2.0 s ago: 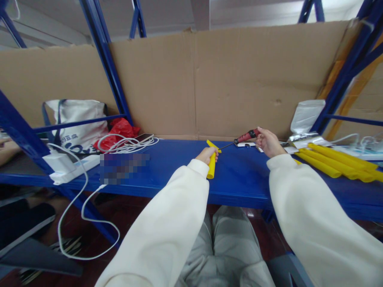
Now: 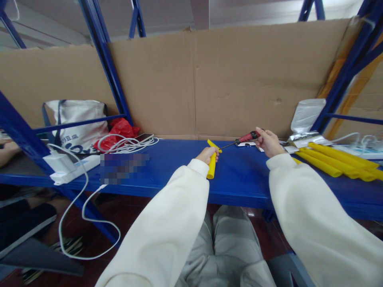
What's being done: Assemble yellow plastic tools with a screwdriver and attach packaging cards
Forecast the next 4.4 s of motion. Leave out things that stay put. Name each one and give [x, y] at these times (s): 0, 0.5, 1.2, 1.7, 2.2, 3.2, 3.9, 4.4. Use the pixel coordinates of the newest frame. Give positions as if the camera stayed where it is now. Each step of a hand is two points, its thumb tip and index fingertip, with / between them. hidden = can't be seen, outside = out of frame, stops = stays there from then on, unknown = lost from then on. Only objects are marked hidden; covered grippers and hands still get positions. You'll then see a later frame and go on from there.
yellow T-shaped plastic scraper: [212, 159] [213, 159] [214, 156] [213, 153] [221, 146] [224, 147] stops
red and black screwdriver: [245, 139] [250, 138] [227, 149] [222, 151] [226, 153] stops
left hand: [218, 153]/[219, 151] [219, 151]/[220, 149] [218, 149]/[219, 146] [218, 149]/[217, 134] [218, 154]/[227, 145] [220, 156]/[231, 148] stops
right hand: [254, 126]/[264, 134] [259, 127]/[266, 132] [239, 149]/[242, 150] [233, 154]/[231, 152] [240, 148]/[237, 148] [250, 150]/[246, 146] [246, 151]/[244, 154] [231, 146]/[231, 148]

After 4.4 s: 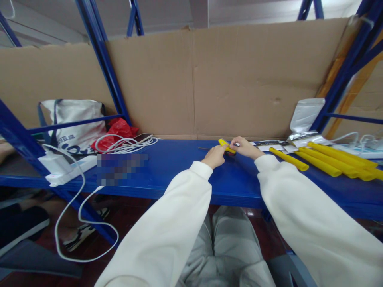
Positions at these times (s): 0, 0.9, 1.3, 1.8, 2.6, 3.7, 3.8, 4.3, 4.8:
yellow T-shaped plastic scraper: [224, 147] [224, 145] [226, 143] [227, 143] [225, 143] [230, 140] [226, 147] [220, 156] [222, 157]
left hand: [220, 156]/[230, 147] [219, 155]/[228, 146] [220, 153]/[229, 144] [218, 155]/[231, 144] [218, 155]/[230, 145] [224, 152]/[235, 137] [225, 151]/[234, 134] [227, 153]/[224, 138] [229, 153]/[228, 139]
right hand: [230, 146]/[230, 148] [230, 148]/[230, 142] [231, 146]/[231, 142] [233, 145]/[233, 147] [251, 150]/[247, 146] [252, 149]/[250, 149] [253, 150]/[251, 149] [250, 152]/[246, 151] [231, 142]/[236, 139]

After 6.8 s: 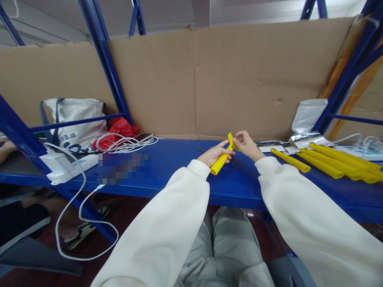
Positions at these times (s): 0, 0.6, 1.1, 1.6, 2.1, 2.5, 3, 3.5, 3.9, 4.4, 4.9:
yellow T-shaped plastic scraper: [223, 156] [222, 155] [213, 152] [214, 152] [214, 154] [217, 156] [217, 156] [217, 157] [218, 156] [217, 157] [214, 155]
red and black screwdriver: [229, 158] [229, 158] [220, 155] [221, 151] [243, 139] [251, 134] [248, 134] [248, 134] [248, 134] [247, 135] [242, 133]
left hand: [232, 153]/[231, 139] [232, 150]/[231, 137] [215, 146]/[209, 136] [215, 146]/[209, 136] [217, 150]/[214, 140] [221, 150]/[217, 142] [222, 152]/[219, 143] [223, 152]/[220, 144] [222, 152]/[221, 144] [222, 152]/[220, 144] [219, 151]/[214, 141]
right hand: [230, 139]/[235, 137] [230, 138]/[231, 137] [223, 156]/[227, 157] [226, 150]/[232, 152] [253, 126]/[256, 131] [270, 119]/[270, 125] [267, 118]/[267, 124] [267, 119]/[267, 125] [266, 119]/[266, 125] [263, 119]/[266, 126] [259, 120]/[260, 129]

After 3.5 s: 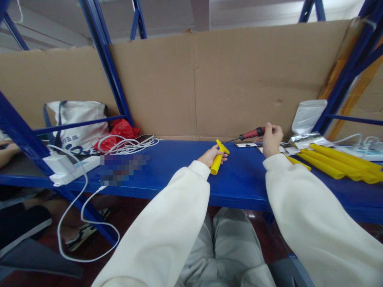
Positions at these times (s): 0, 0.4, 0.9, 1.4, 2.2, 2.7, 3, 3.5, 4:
red and black screwdriver: [248, 135] [248, 135] [247, 135] [242, 134] stops
right hand: [267, 119]/[267, 126] [266, 120]/[266, 126] [263, 120]/[266, 127] [258, 121]/[260, 130] [253, 131]/[254, 129] [252, 125]/[256, 133] [254, 124]/[257, 133] [253, 127]/[258, 132] [252, 127]/[258, 132]

